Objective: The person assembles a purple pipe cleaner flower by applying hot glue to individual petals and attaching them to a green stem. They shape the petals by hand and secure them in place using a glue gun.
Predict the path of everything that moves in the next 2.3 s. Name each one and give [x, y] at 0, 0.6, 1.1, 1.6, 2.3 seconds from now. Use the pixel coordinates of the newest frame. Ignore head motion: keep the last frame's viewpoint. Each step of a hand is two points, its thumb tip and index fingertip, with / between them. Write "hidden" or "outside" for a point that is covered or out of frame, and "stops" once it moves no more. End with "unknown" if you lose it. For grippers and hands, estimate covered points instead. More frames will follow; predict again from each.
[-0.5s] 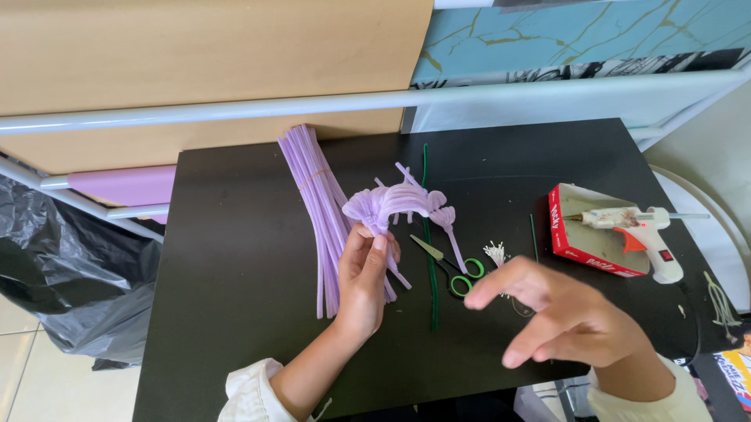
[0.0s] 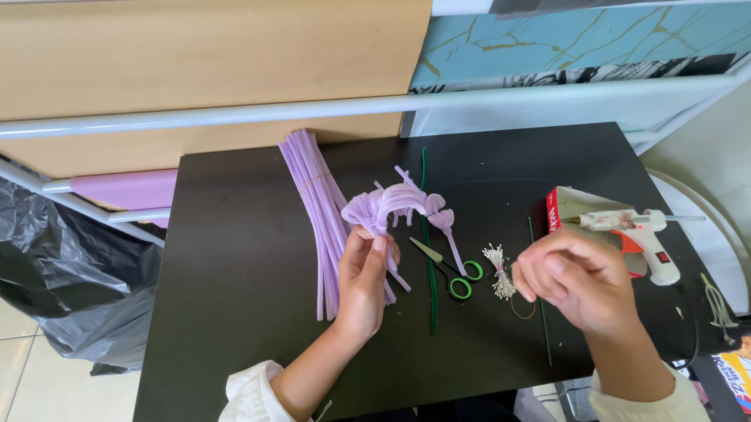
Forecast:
purple pipe cleaner flower: [381, 209] [397, 218] stops
left hand: [380, 242]/[381, 251] [399, 248]/[400, 256] [396, 247]/[397, 257] [405, 249]/[406, 257] [398, 247]/[400, 257]
right hand: [549, 262]/[523, 259] [449, 241]/[428, 219] [433, 254]/[418, 242] [438, 224]/[433, 224] [442, 272]/[432, 275]

